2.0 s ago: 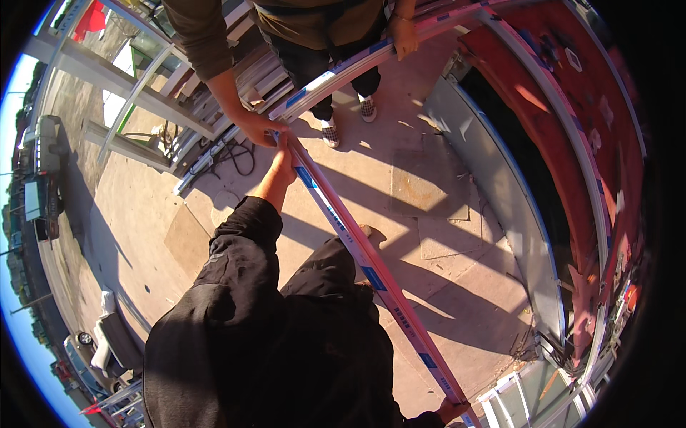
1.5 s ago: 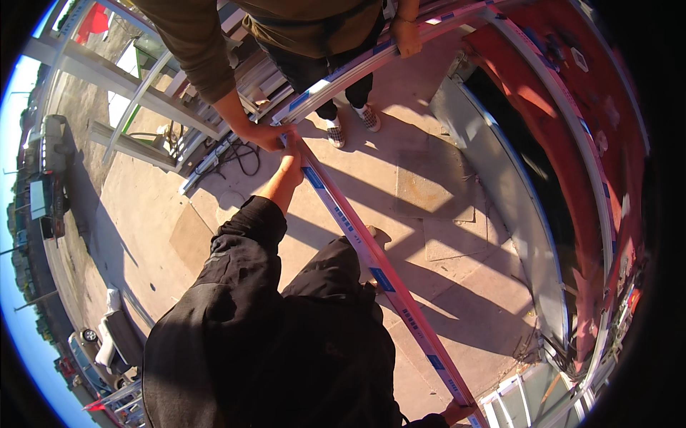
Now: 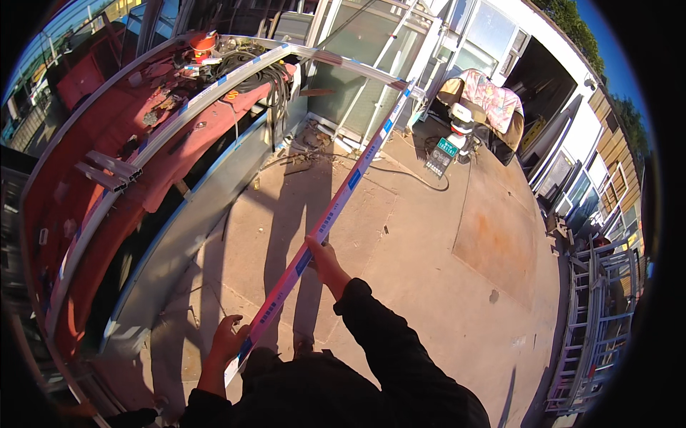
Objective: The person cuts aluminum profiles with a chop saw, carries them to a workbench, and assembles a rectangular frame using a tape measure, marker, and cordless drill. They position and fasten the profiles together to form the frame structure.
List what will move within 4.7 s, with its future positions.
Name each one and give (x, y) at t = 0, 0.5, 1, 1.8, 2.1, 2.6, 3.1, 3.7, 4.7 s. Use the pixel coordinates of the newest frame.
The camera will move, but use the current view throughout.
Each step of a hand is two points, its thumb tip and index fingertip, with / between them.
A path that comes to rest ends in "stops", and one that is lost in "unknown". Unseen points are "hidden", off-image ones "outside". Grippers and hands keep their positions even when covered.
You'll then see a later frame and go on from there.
long aluminum profile with blue-printed film: (325, 228) (356, 189) (381, 137) (411, 134) (408, 134) (405, 129) (409, 125) (380, 167) (388, 154)
partly assembled aluminum frame: (141, 155) (141, 155) (141, 155) (312, 49) (315, 45) (324, 43) (330, 39) (131, 161) (131, 161)
left hand: (248, 328)/(238, 318) (289, 217)/(282, 217) (371, 106)/(363, 109) (398, 87)/(399, 94) (399, 86)/(399, 94) (400, 86)/(400, 94) (423, 103)/(420, 97) (393, 86)/(389, 84) (412, 131)/(401, 124)
right hand: (308, 238)/(308, 242) (372, 145)/(368, 152) (404, 92)/(401, 96) (417, 109)/(413, 115) (414, 110)/(411, 116) (410, 108)/(409, 112) (408, 111)/(403, 117) (415, 105)/(407, 111) (411, 112)/(407, 112)

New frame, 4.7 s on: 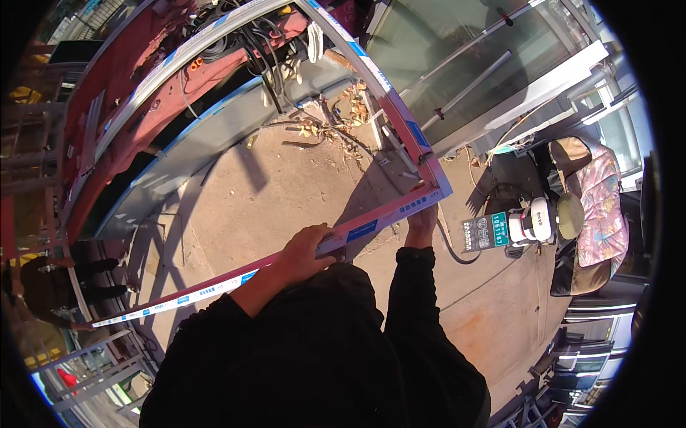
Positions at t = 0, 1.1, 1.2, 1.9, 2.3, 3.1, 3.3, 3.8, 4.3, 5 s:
long aluminum profile with blue-printed film: (263, 267) (151, 314) (150, 315) (121, 321) (112, 321) stops
left hand: (333, 259)/(333, 231) (183, 312)/(169, 300) (179, 316)/(165, 305) (158, 353)/(163, 353) (112, 337)/(118, 337) (81, 253)/(82, 250) (79, 224)/(79, 222) (85, 203)/(86, 201) (79, 201)/(80, 198) (62, 238)/(65, 230)
right hand: (432, 186)/(425, 181) (224, 301)/(229, 303) (218, 308)/(222, 309) (123, 334)/(131, 334) (107, 321)/(115, 321) (109, 298)/(112, 297) (113, 298)/(116, 297) (116, 303)/(118, 304) (116, 302)/(118, 303) (110, 300)/(112, 300)

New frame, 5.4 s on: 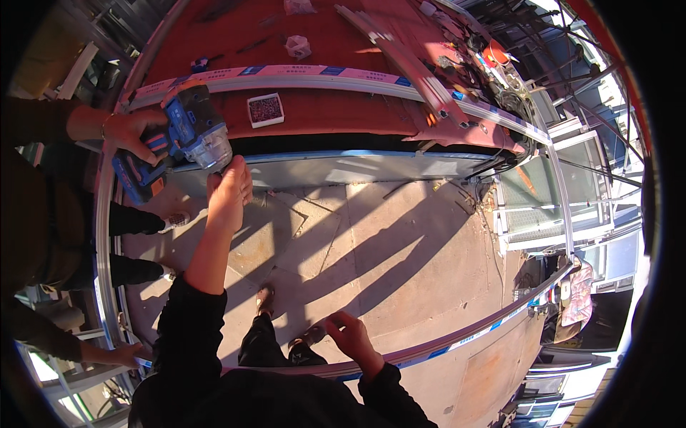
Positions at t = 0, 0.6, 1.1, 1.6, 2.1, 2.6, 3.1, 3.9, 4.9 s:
blue cordless drill: (177, 137) (421, 335) (513, 373) (542, 349) (558, 328) (571, 310) (576, 301) (569, 306) (571, 300)
small dark screw: hidden hidden (506, 354) (546, 320) (564, 302) (578, 283) hidden hidden (581, 277)
left hand: (239, 155)/(236, 183) (457, 419)/outside (513, 332)/(510, 348) (552, 304)/(549, 310) (568, 294)/(564, 301) (579, 278)/(578, 283) (583, 274)/(581, 278) (583, 277)/(581, 283) (582, 273)/(581, 277)
right hand: (326, 324)/(328, 320) (432, 368)/(442, 342) (502, 378)/(511, 360) (529, 350)/(532, 346) (553, 325)/(553, 323) (562, 308)/(562, 307) (569, 299)/(568, 299) (565, 301)/(565, 299) (570, 295)/(567, 292)

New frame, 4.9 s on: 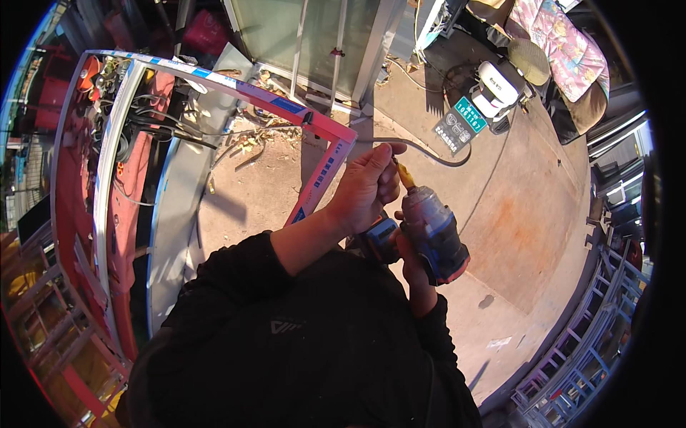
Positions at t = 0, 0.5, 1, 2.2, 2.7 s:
long aluminum profile with blue-printed film: (297, 217) (297, 217) (277, 254) (284, 234) (279, 240)
partly assembled aluminum frame: (107, 160) (107, 160) (114, 153) (116, 137) (112, 138)
blue cordless drill: (427, 235) (424, 234) (428, 233) (431, 209) (414, 168)
small dark screw: (393, 158) (389, 155) (399, 148) (378, 138) (352, 143)
left hand: (383, 145)/(402, 149) (377, 143)/(395, 142) (349, 160)/(336, 124) (351, 154)/(350, 136) (354, 153)/(350, 141)
right hand: (395, 235)/(402, 214) (394, 232)/(401, 217) (406, 232)/(408, 218) (408, 220)/(416, 199) (410, 193)/(410, 157)

